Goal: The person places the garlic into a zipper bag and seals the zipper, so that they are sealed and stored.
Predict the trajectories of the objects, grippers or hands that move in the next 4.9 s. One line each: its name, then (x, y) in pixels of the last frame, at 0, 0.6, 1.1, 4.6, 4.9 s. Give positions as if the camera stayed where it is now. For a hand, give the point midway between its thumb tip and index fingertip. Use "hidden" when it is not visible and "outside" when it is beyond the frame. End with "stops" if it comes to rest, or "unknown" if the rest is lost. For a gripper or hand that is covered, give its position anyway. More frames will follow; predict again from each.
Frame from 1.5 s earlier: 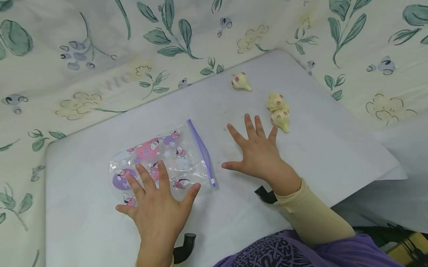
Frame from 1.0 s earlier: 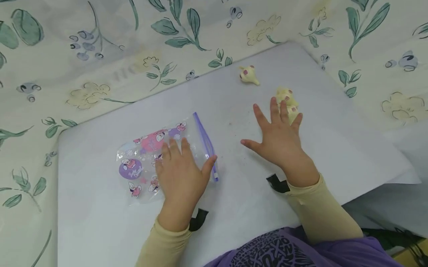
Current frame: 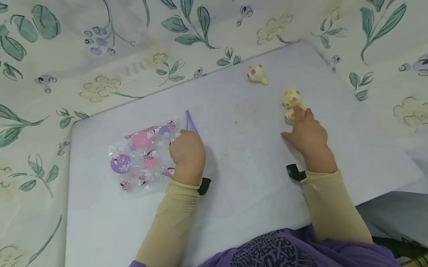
clear printed zipper bag with purple zip: (154, 156) (144, 146) (156, 139) (173, 146) (174, 146)
pale yellow garlic bulb: (291, 116) (283, 114) (225, 120) hidden hidden
left hand: (176, 136) (149, 155) (160, 141) (179, 148) (178, 148)
right hand: (278, 120) (274, 111) (223, 116) (190, 156) (195, 157)

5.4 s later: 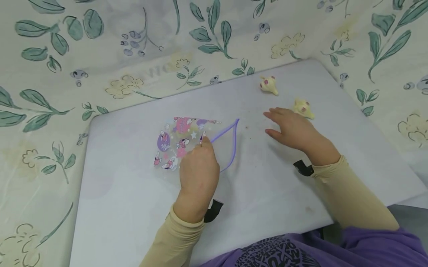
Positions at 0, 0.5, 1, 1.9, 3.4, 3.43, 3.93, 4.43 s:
pale yellow garlic bulb: (303, 108) (297, 107) (296, 107) (296, 108) (237, 131) (236, 133) (233, 158) (232, 169)
left hand: (194, 145) (195, 145) (196, 143) (197, 145) (200, 145) (200, 145) (201, 146) (207, 149)
right hand: (254, 123) (283, 104) (284, 106) (284, 106) (223, 133) (222, 134) (217, 160) (212, 169)

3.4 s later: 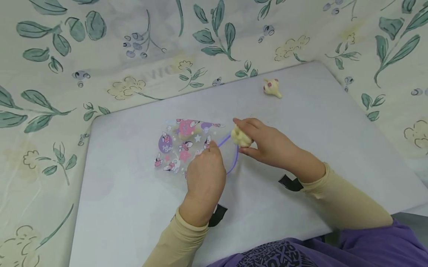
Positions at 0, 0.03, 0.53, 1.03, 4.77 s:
clear printed zipper bag with purple zip: (191, 146) (191, 146) (194, 146) (192, 152) (196, 157)
pale yellow garlic bulb: (241, 136) (240, 139) (236, 165) (235, 175) hidden
left hand: (202, 149) (202, 149) (204, 149) (209, 153) (217, 158)
right hand: (226, 136) (225, 138) (219, 164) (214, 173) unknown

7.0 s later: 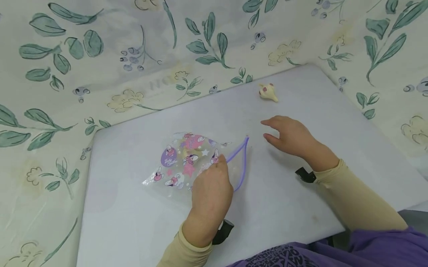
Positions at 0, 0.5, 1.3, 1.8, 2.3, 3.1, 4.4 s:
pale yellow garlic bulb: (267, 92) (267, 92) (264, 92) (264, 96) (264, 99) (257, 117) (237, 178)
right hand: (252, 130) (267, 121) (250, 93) (251, 96) (252, 101) (244, 119) (222, 179)

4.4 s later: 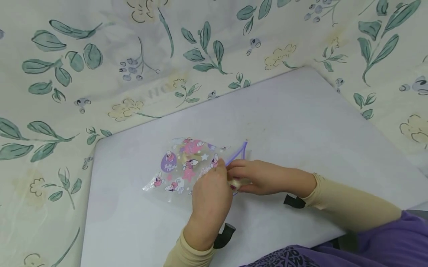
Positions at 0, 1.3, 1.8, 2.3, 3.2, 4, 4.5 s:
clear printed zipper bag with purple zip: (193, 167) (195, 168) (193, 167) (194, 166) (194, 168) (203, 166) (228, 160)
left hand: (212, 169) (216, 170) (217, 170) (211, 170) (207, 168) (205, 167) (176, 182)
right hand: (222, 184) (209, 168) (213, 166) (218, 176) (238, 155) (239, 146) (259, 115)

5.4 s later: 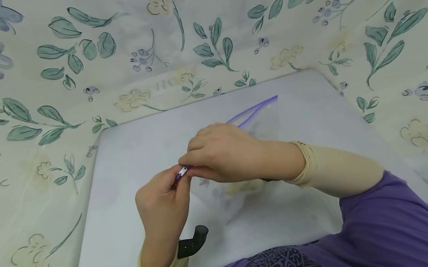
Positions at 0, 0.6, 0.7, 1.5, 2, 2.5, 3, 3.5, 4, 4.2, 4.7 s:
clear printed zipper bag with purple zip: (237, 180) (235, 184) (236, 183) (233, 173) (217, 174) (208, 165) (222, 170) (187, 148) (193, 154) (203, 161) (217, 170)
left hand: (179, 167) (173, 173) (173, 174) (177, 171) (153, 171) (139, 169) (176, 175) (184, 177) (213, 165) (235, 167) (258, 172)
right hand: (176, 168) (169, 170) (170, 169) (196, 156) (231, 129) (236, 107) (199, 137) (169, 134) (186, 131) (204, 130) (228, 137)

